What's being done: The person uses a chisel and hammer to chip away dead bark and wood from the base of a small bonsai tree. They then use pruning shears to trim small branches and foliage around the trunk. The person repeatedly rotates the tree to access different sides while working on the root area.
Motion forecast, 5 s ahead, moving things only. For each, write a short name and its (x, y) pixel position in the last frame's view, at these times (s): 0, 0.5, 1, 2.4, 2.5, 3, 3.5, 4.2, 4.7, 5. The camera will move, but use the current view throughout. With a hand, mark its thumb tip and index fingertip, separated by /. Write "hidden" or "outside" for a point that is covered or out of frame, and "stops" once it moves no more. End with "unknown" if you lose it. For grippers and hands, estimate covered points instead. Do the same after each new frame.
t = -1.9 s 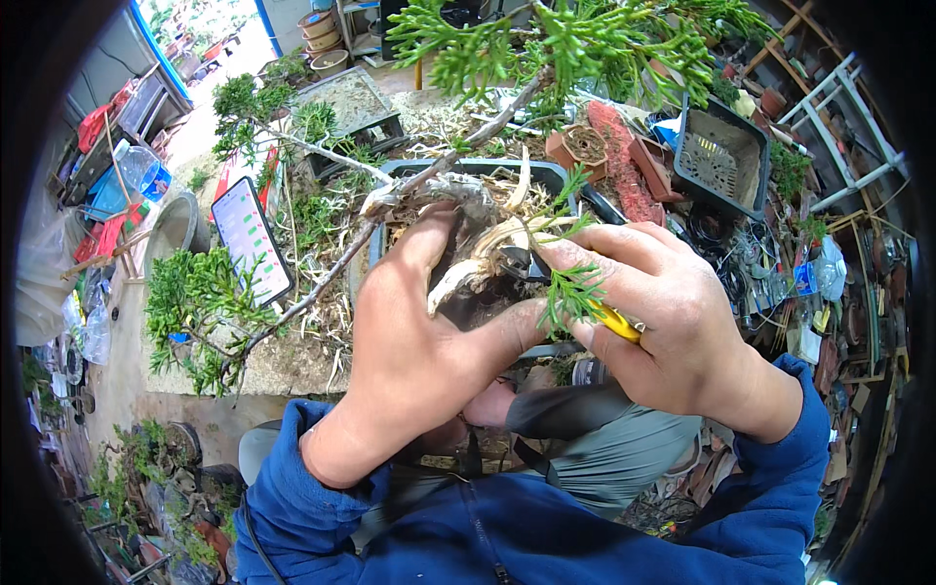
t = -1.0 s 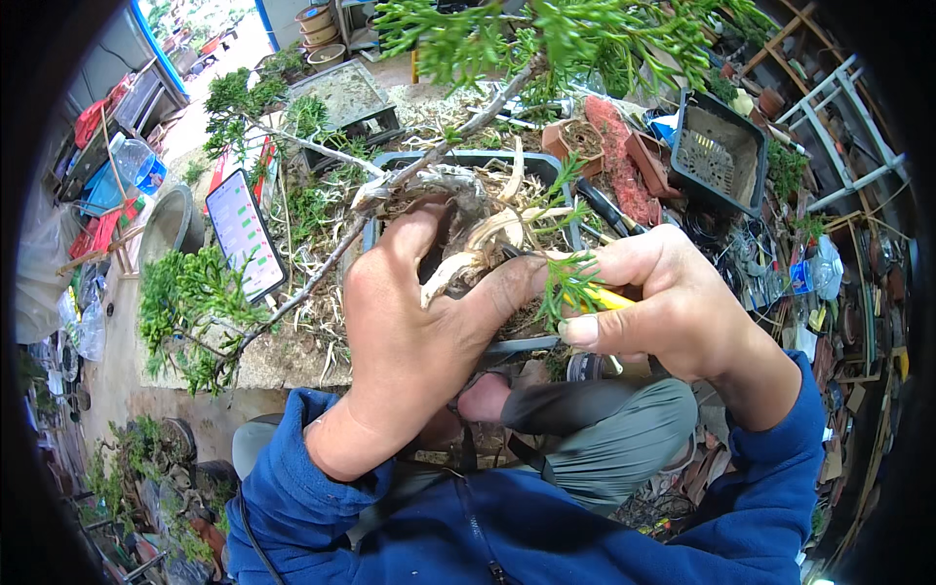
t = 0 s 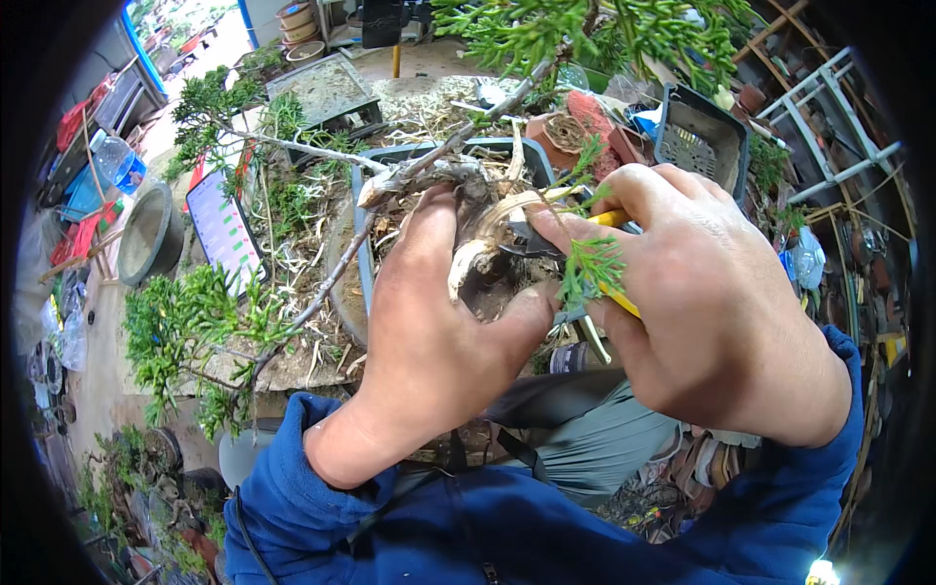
juniper bonsai in a square gray pot: (487, 234) (490, 235) (496, 231) (485, 230) (472, 238) (434, 233) (436, 233) (435, 232) (441, 235) (448, 237)
yellow-handled cutting pliers: (573, 252) (562, 252) (615, 238) (593, 256) (706, 219) (621, 274) (569, 272) (490, 256) (483, 254) (539, 289)
left hand: (535, 281)/(489, 203) (492, 280)/(469, 209) (481, 270)/(478, 202) (461, 272)/(450, 200) (456, 278)/(446, 215) (376, 281)/(414, 184) (417, 302)/(425, 174) (472, 284)/(457, 206) (484, 283)/(452, 214) (492, 279)/(450, 216)
right hand: (625, 296)/(551, 217) (623, 285)/(568, 234) (600, 268)/(569, 238) (623, 254)/(554, 226) (736, 205)/(686, 143) (624, 306)/(597, 217) (592, 308)/(550, 223) (490, 372)/(504, 232) (534, 306)/(507, 238) (560, 298)/(508, 242)

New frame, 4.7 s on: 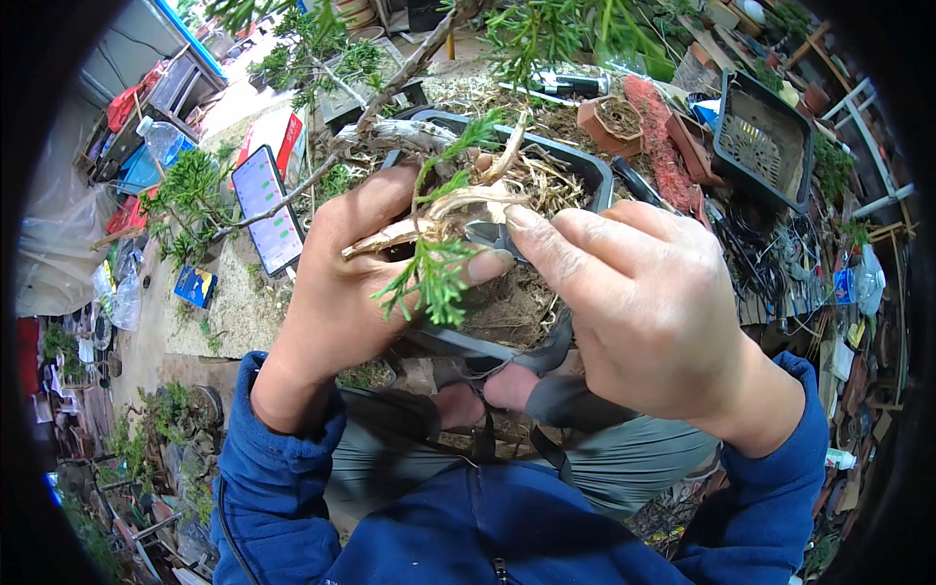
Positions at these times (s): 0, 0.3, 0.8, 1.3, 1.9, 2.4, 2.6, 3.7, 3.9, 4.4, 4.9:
juniper bonsai in a square gray pot: (458, 216) (465, 219) (471, 218) (482, 217) (488, 218) (495, 214) (518, 208) (536, 182) (537, 184) (518, 198) (515, 197)
yellow-handled cutting pliers: (500, 238) (559, 282) (566, 263) (612, 226) (653, 192) (698, 218) (722, 188) (562, 282) (616, 271) (548, 228) (531, 230)
left hand: (499, 270)/(472, 196) (508, 266)/(471, 198) (513, 271)/(465, 195) (514, 269)/(481, 201) (492, 269)/(471, 211) (493, 259)/(483, 208) (517, 256)/(489, 180) (530, 275)/(532, 157) (533, 285)/(529, 164) (529, 281)/(521, 152) (528, 281)/(519, 171)
right hand: (555, 300)/(525, 222) (585, 293)/(525, 226) (609, 291)/(556, 214) (560, 334)/(563, 229) (657, 231)/(627, 142) (681, 271)/(659, 172) (722, 177)/(689, 172) (556, 320)/(577, 230) (581, 301)/(576, 249) (622, 284)/(571, 199) (610, 284)/(588, 209)

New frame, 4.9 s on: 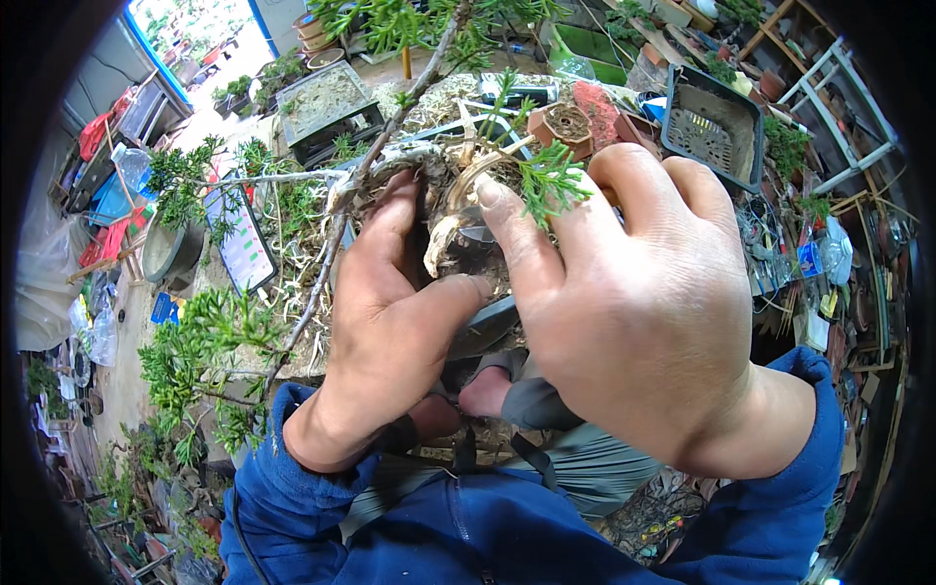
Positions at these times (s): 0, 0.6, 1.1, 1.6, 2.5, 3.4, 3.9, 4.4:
juniper bonsai in a square gray pot: (464, 202) (468, 202) (465, 203) (470, 202) (429, 220) (400, 215) stops
yellow-handled cutting pliers: (480, 230) (494, 233) (517, 226) (491, 230) (626, 267) (522, 474) (541, 419) (423, 276)
left hand: (481, 277)/(467, 178) (475, 273)/(455, 169) (477, 269)/(464, 170) (477, 270)/(457, 182) (406, 248)/(392, 179) (363, 241)/(372, 157) (368, 245)/(375, 156) (382, 275)/(382, 171)
right hand: (559, 272)/(532, 205) (541, 285)/(522, 208) (592, 265)/(529, 192) (574, 257)/(555, 208) (628, 291)/(587, 201) (513, 495)/(514, 457) (580, 519)/(509, 420) (472, 363)/(408, 308)

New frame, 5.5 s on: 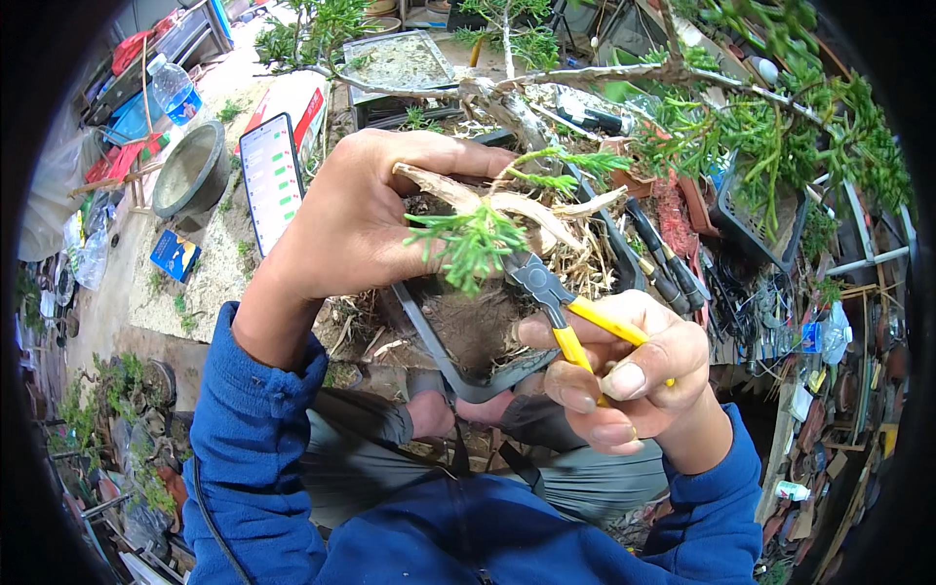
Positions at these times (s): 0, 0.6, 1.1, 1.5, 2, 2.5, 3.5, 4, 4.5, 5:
juniper bonsai in a square gray pot: (505, 227) (531, 236) (544, 238) (537, 229) (502, 209) (500, 211) (512, 226) (506, 238) (495, 253) (416, 204)
yellow-handled cutting pliers: (560, 304) (581, 336) (493, 421) (604, 333) (587, 262) (581, 249) (694, 318) (676, 312) (640, 325) (645, 315)
left hand: (474, 252)/(504, 167) (492, 271)/(506, 171) (525, 272)/(506, 170) (508, 266)/(501, 168) (489, 267)/(496, 163) (489, 271)/(496, 169) (493, 275)/(496, 172) (489, 291)/(489, 183) (462, 306)/(463, 194) (358, 171)/(348, 117)
right hand: (625, 384)/(504, 318) (618, 398)/(576, 304) (537, 454)/(481, 381) (651, 374)/(587, 351) (638, 337)/(615, 314) (629, 319)/(574, 240) (676, 399)/(656, 271) (659, 347)/(675, 281) (634, 348)/(655, 306) (677, 282)/(684, 262)

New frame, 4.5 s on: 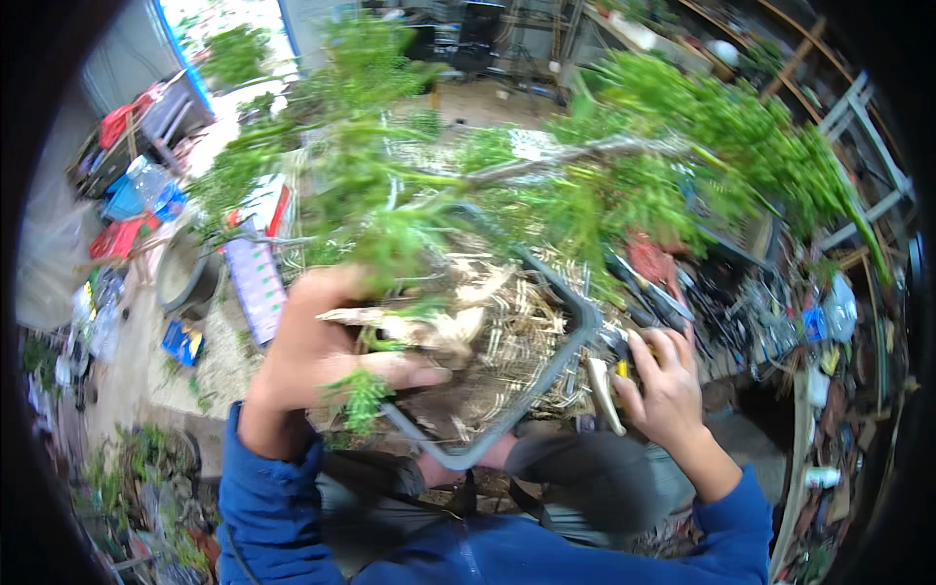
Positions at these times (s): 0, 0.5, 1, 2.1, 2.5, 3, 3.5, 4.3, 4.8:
juniper bonsai in a square gray pot: (446, 329) (385, 282) (416, 279) (432, 270) (431, 275) (430, 278) (434, 277) (424, 278) (429, 285)
yellow-handled cutting pliers: (620, 360) (551, 438) stops
curved metal carving chisel: (625, 306) (625, 306) (624, 303) (484, 375) (443, 335) (444, 335) (438, 345) (450, 331) (441, 345)
left hand: (422, 380)/(410, 279) (326, 263)/(311, 210) (424, 329)/(371, 257) (461, 298)/(433, 275) (450, 294)/(435, 276) (453, 292)/(430, 296) (448, 300)/(436, 280) (455, 298)/(444, 277) (452, 300)/(445, 274)
right hand: (620, 381)/(636, 336) (655, 307)/(659, 286) (647, 284)/(642, 263) (535, 389)/(499, 314) (542, 394)/(467, 322) (584, 402)/(491, 331) (593, 415)/(502, 336) (572, 396)/(492, 326) (599, 404)/(502, 325)

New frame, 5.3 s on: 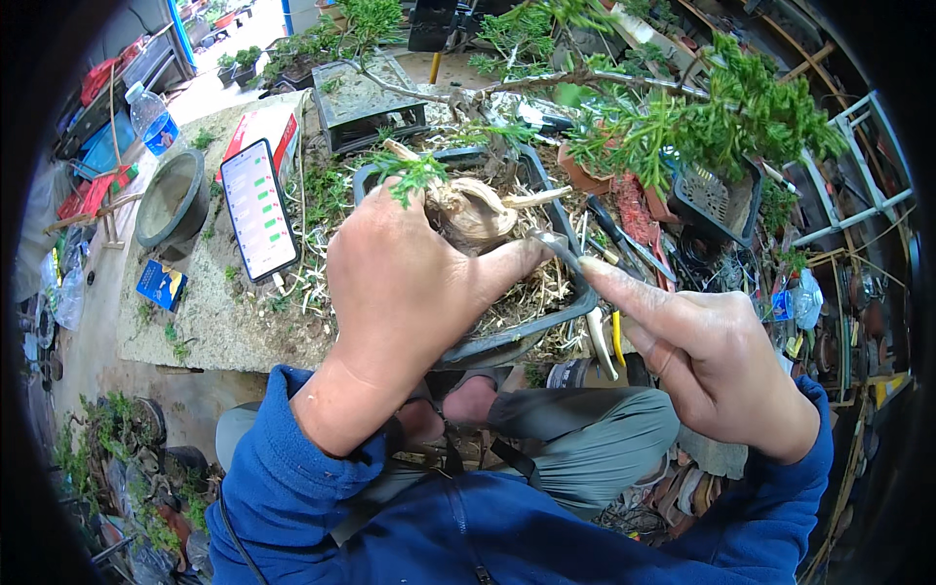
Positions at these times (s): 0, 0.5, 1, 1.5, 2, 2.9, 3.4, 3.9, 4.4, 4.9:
juniper bonsai in a square gray pot: (472, 212) (458, 205) (481, 212) (481, 208) (475, 204) (486, 211) (490, 210) (488, 218) (490, 222) (478, 228)
curved metal carving chisel: (575, 265) (526, 245) (518, 239) (508, 229) (502, 224) (500, 225) (499, 226) (564, 269) (595, 323) (569, 327)
left hand: (524, 239)/(469, 214) (500, 220)/(475, 209) (503, 237)/(484, 223) (487, 222)/(463, 192) (477, 217)/(443, 164) (490, 219)/(461, 178) (494, 221)/(468, 177) (482, 237)/(431, 149) (459, 223)/(453, 199) (483, 257)/(439, 197)
right hand: (643, 332)/(595, 254) (576, 303)/(533, 239) (573, 312)/(533, 239) (570, 299)/(527, 232) (560, 291)/(517, 227) (592, 255)/(629, 279) (574, 293)/(533, 234) (574, 334)/(556, 264) (585, 354)/(593, 289) (568, 363)/(555, 293)

